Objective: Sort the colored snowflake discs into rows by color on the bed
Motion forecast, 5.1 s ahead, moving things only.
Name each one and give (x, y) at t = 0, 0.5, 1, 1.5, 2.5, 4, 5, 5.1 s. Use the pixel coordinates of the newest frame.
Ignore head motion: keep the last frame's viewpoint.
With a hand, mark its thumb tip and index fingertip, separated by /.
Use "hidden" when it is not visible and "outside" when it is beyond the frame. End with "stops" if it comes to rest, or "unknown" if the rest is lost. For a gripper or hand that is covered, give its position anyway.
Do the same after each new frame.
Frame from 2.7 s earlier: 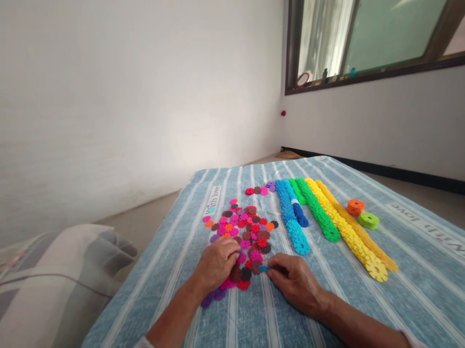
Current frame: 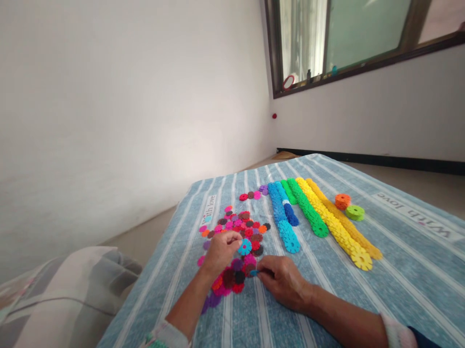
small teal-blue snowflake disc: (254, 273) (250, 278) (252, 273) (282, 233) hidden hidden hidden hidden
large blue snowflake disc: (245, 247) (290, 244) stops
left hand: (242, 242)/(243, 244) (286, 238)/(291, 241) (251, 232)/(254, 238) (260, 224)/(263, 227) (295, 222)/(286, 199) stops
right hand: (264, 274)/(259, 281) (259, 282)/(256, 287) (261, 275)/(256, 280) (281, 223)/(282, 229) (291, 191)/(287, 193) (289, 193)/(287, 197) (283, 197)/(285, 198) (279, 197)/(283, 198)

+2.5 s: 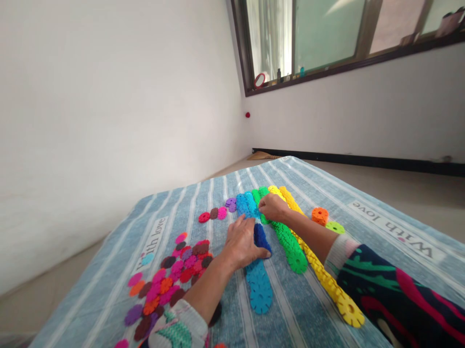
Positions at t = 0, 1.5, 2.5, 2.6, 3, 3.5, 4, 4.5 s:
left hand: (270, 256)/(258, 222) (269, 254)/(262, 229) (269, 254)/(261, 226) (268, 254)/(260, 226) (268, 254)/(261, 226) (266, 253)/(258, 227) (188, 301)/(193, 287) (139, 339)/(149, 323)
right hand: (264, 211)/(260, 213) (262, 213)/(260, 217) (255, 218)/(258, 219) (251, 218)/(255, 219) (264, 217)/(261, 220) (263, 213)/(260, 218) (258, 294)/(261, 313) outside

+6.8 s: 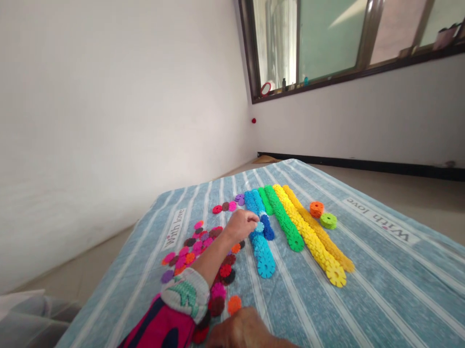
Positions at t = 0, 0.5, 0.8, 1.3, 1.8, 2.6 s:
small pale blue snowflake disc: (259, 227) (271, 234) (272, 240) stops
left hand: (254, 225)/(260, 223) (267, 230)/(273, 234) (256, 227)/(262, 230) (170, 274)/(176, 275) (157, 295)/(165, 292) (158, 295)/(167, 292)

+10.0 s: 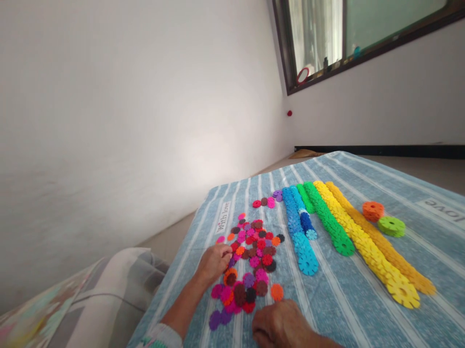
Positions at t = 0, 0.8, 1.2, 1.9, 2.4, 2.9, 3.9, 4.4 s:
small purple snowflake disc: hidden hidden hidden (231, 264) (233, 263) (233, 262) (231, 258) (232, 251)
left hand: (229, 255)/(232, 260) (220, 260)/(224, 258) (219, 258)/(220, 256) (230, 262)/(230, 262) (233, 270)/(234, 264) (232, 270)/(229, 266) (227, 262)/(228, 262) (230, 251)/(229, 250)
right hand: (259, 340)/(260, 341) (264, 337)/(267, 347) (265, 339)/(266, 347) (264, 337)/(268, 347) (264, 336)/outside (264, 336)/outside (263, 335)/(268, 347) (264, 337)/(268, 346)

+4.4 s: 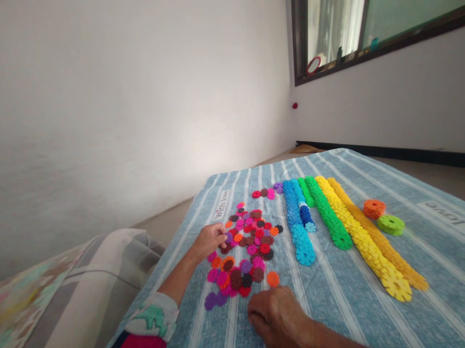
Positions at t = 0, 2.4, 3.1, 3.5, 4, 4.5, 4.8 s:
small purple snowflake disc: (245, 266) (245, 266) (245, 266) (245, 263) (245, 262) (244, 255) (244, 249)
left hand: (226, 238)/(225, 237) (246, 215)/(249, 219) (242, 260)/(242, 267) (246, 268)/(246, 268) (246, 268)/(249, 265) (245, 257)/(246, 257) (243, 250)/(242, 251)

